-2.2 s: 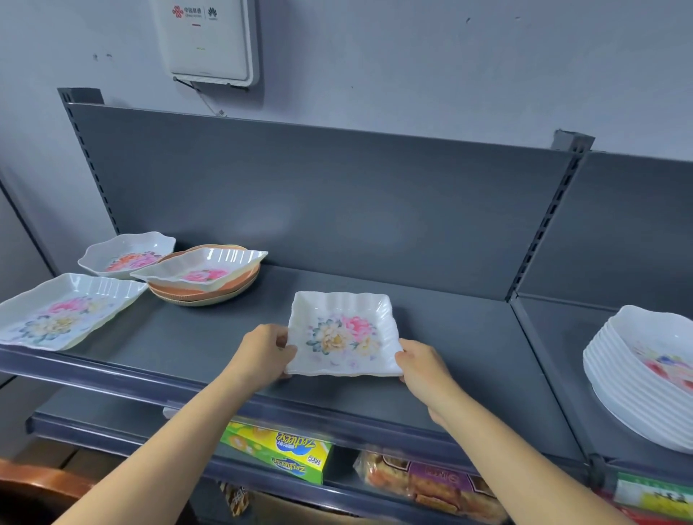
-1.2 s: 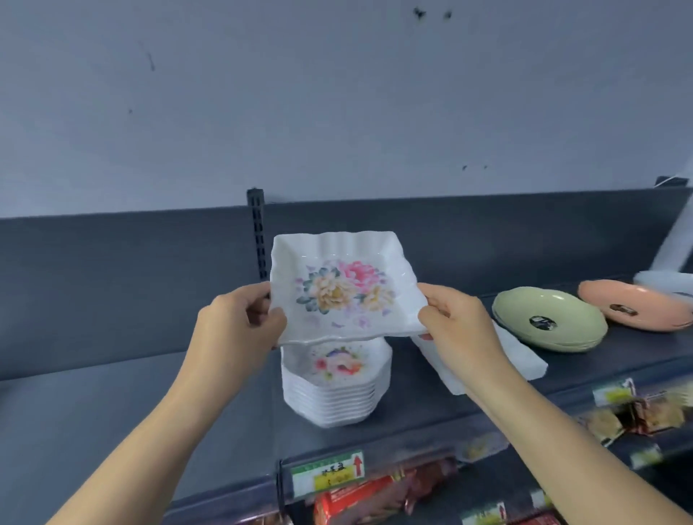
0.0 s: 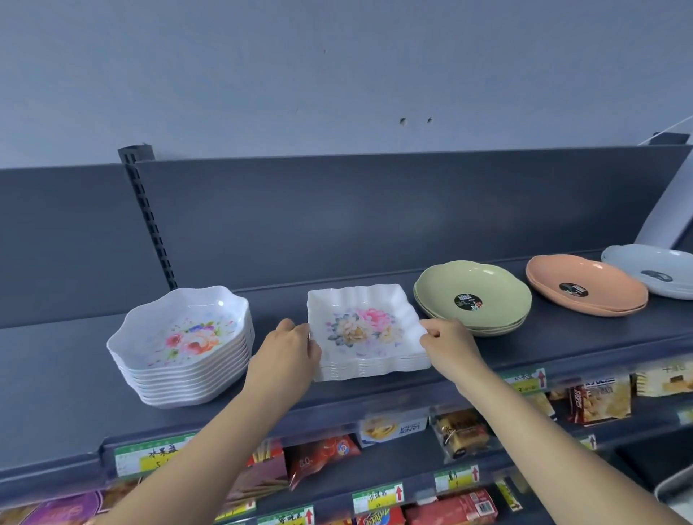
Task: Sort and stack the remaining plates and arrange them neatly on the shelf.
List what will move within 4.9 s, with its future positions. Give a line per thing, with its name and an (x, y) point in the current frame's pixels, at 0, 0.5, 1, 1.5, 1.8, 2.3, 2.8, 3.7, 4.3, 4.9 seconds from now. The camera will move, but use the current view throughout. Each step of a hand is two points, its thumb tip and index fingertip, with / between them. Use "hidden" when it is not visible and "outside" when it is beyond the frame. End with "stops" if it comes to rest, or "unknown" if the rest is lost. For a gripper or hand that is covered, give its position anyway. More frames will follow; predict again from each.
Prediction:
white square plate with mixed flowers: (364, 326) (338, 326) stops
left hand: (308, 337)/(304, 352) (93, 362)/(101, 320) outside outside outside outside outside outside outside outside
right hand: (434, 343)/(438, 340) (351, 305)/(349, 286) (16, 304)/(19, 264) outside outside outside outside outside outside outside

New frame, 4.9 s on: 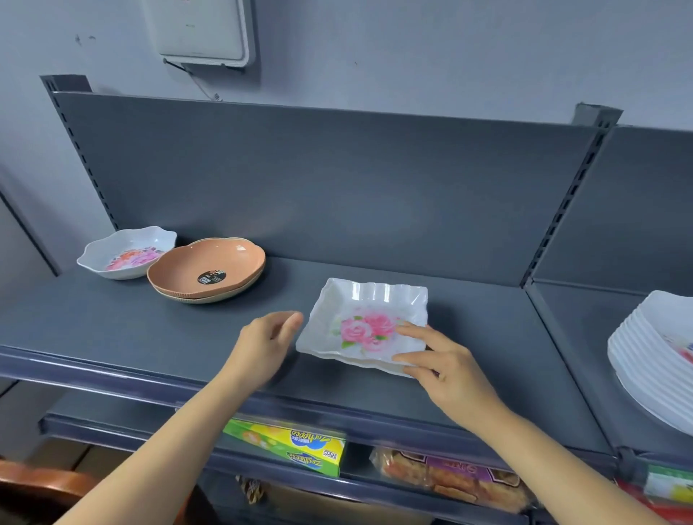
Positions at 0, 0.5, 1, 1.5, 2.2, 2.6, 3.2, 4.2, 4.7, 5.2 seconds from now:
white square plate with pink roses: (366, 325) (376, 324) (555, 271) outside outside outside stops
left hand: (298, 312)/(288, 335) (317, 333)/(336, 335) (508, 292)/(526, 291) outside outside outside outside (35, 511)/(44, 445) (70, 426)/(57, 387) (138, 307)/(116, 293)
right hand: (405, 363)/(388, 356) (431, 365)/(410, 355) outside/(656, 309) outside outside outside outside (393, 349)/(370, 312) (299, 297)/(287, 273) (265, 273)/(267, 273)

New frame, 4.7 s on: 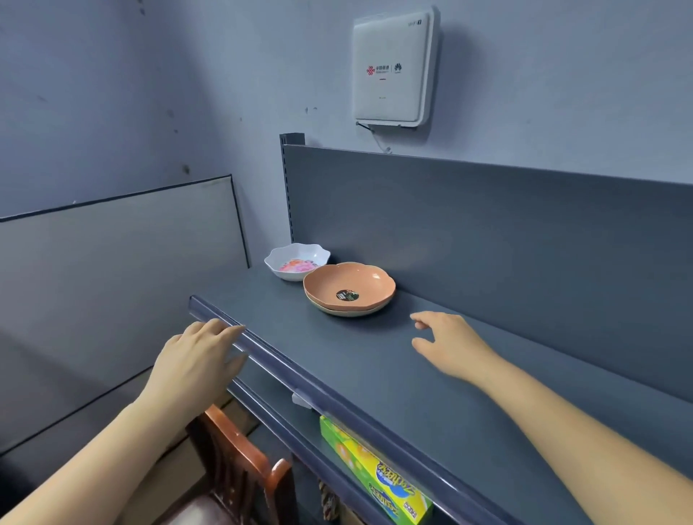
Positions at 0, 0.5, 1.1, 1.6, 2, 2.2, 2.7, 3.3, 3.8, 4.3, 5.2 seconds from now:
orange round plate: (349, 286) (349, 286) (348, 286) (386, 290) (481, 305) (605, 305) hidden hidden hidden hidden hidden
green round plate: (349, 312) (349, 312) (345, 317) (373, 328) (420, 272) (495, 309) outside hidden hidden hidden hidden
left hand: (234, 374)/(235, 343) (292, 304)/(282, 289) (296, 281)/(292, 276) (351, 274)/(364, 280) (422, 284)/(438, 298) (464, 296)/(488, 305) outside unknown
right hand: (416, 334)/(410, 308) (391, 303)/(393, 303) (392, 300)/(384, 301) (446, 309)/(429, 307) (580, 334)/(558, 327) outside unknown

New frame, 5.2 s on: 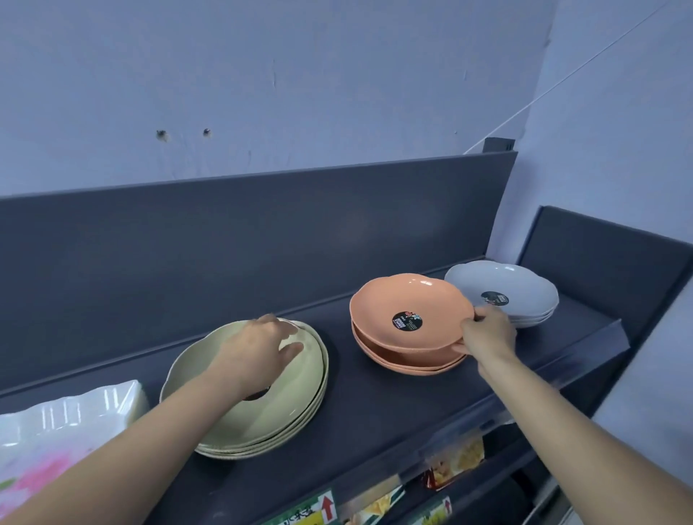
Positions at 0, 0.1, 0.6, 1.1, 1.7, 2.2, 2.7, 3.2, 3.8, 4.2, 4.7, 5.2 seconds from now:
green round plate: (254, 390) (253, 392) (242, 373) stops
left hand: (300, 336)/(297, 324) (307, 343)/(300, 337) (324, 379)/(320, 378) (81, 414)/(102, 393) unknown
right hand: (469, 327)/(459, 318) (468, 328)/(458, 324) (470, 339)/(471, 346) (331, 331)/(333, 302) unknown

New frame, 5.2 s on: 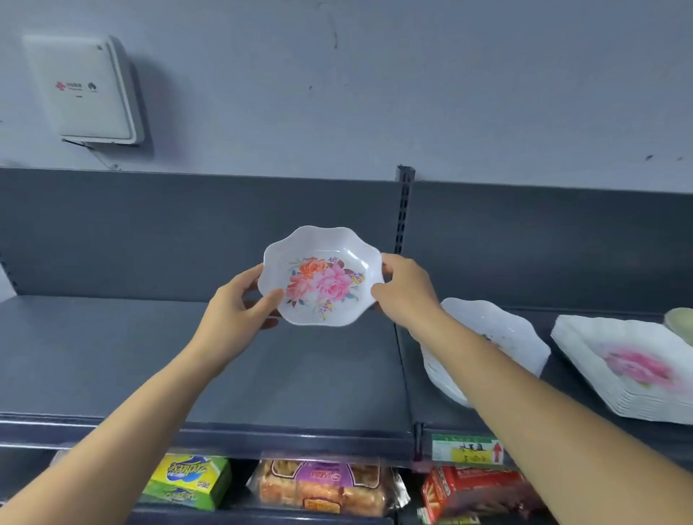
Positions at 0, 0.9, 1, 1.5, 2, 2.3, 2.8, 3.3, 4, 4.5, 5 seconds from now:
white square plate with pink roses: (633, 362) (633, 362) (633, 362) (633, 362) (633, 362) (633, 362) (633, 362) (661, 365) (631, 358) (609, 351) (580, 348)
green round plate: (681, 322) (681, 322) (681, 322) (681, 322) (681, 322) (681, 322) (681, 322) (681, 322) (681, 322) (681, 322) outside
white scalloped floral bowl: (322, 276) (482, 336) (480, 335) (482, 336) (480, 329) (478, 330) (452, 322) stops
stack of white scalloped bowls: (493, 349) (493, 349) (493, 349) (477, 379) (470, 374) (467, 376) (446, 366) stops
stack of white square plates: (633, 401) (633, 401) (633, 401) (633, 401) (633, 401) (633, 401) (633, 401) outside outside outside outside
left hand: (282, 289)/(289, 265) (441, 327)/(424, 314) (437, 321)/(416, 307) (436, 323)/(460, 309) (437, 315)/(460, 300) (439, 313)/(462, 298) (442, 317)/(436, 292) (489, 331)/(471, 309) (603, 381)/(601, 384) (614, 349)/(599, 347) outside
right hand: (386, 290)/(368, 276) (562, 350)/(556, 344) (556, 351)/(538, 353) (547, 350)/(515, 336) (545, 348)/(515, 337) (543, 342)/(515, 324) (674, 357)/(669, 330) outside outside/(683, 391) outside outside

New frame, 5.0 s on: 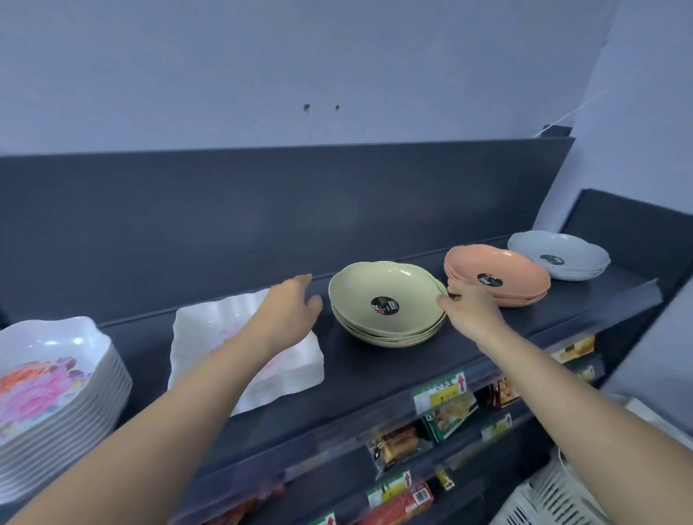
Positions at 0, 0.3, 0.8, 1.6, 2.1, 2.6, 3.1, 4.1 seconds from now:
orange round plate: (497, 272) (497, 272) (497, 272) (497, 272) (497, 272) (494, 275) (481, 277) (467, 277)
green round plate: (387, 298) (383, 301) (371, 306) (361, 307) (346, 316) stops
stack of green round plates: (388, 338) (390, 342) (390, 344) (392, 344) (400, 349) stops
stack of orange round plates: (506, 300) (506, 300) (506, 300) (506, 300) (506, 300) (490, 308) (478, 313) (501, 313)
left hand: (312, 295)/(316, 299) (340, 287)/(335, 294) (337, 303)/(335, 300) (337, 304)/(334, 294) (400, 264)/(391, 238) (455, 265)/(452, 269) (449, 268)/(440, 270) (518, 250)/(525, 249)
right hand: (441, 296)/(449, 289) (432, 287)/(432, 281) (432, 287)/(440, 293) (437, 288)/(427, 288) (475, 254)/(467, 241) (545, 282)/(535, 289) (531, 279)/(520, 281) (612, 260)/(595, 251)

